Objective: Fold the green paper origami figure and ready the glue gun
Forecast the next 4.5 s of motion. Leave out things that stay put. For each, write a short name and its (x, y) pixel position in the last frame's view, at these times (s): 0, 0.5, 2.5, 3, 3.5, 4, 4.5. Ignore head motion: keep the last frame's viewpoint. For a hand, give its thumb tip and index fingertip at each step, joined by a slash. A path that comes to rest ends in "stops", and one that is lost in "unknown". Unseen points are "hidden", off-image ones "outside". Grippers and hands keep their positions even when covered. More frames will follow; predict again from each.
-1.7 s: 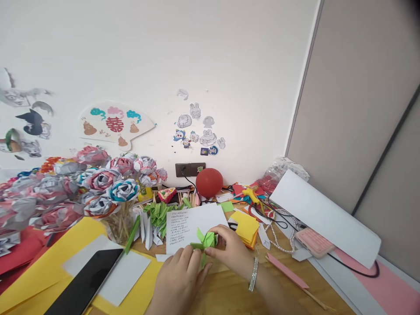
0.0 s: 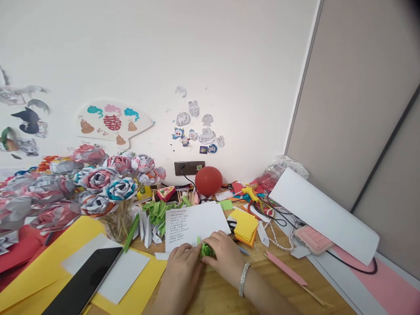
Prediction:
green paper origami figure: (207, 250) (206, 251) (210, 252) (208, 252) (210, 253) (206, 250) (192, 235)
left hand: (196, 259)/(204, 249) (193, 264)/(204, 247) (205, 254)/(205, 259) unknown
right hand: (202, 259)/(202, 248) (202, 260)/(200, 248) (215, 237)/(212, 235) (214, 239)/(212, 236) (214, 240)/(212, 235) (210, 235)/(210, 238) (215, 223)/(212, 229)

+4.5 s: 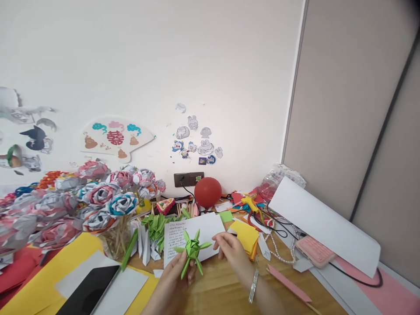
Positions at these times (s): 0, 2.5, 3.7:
green paper origami figure: (192, 249) (183, 253) (185, 253)
yellow hot glue gun: (248, 201) (228, 243) (223, 245)
left hand: (189, 250)/(190, 266) (184, 254)/(181, 247) (186, 257)/(183, 246)
right hand: (215, 236)/(212, 242) (220, 250)/(216, 250) (219, 247)/(217, 262)

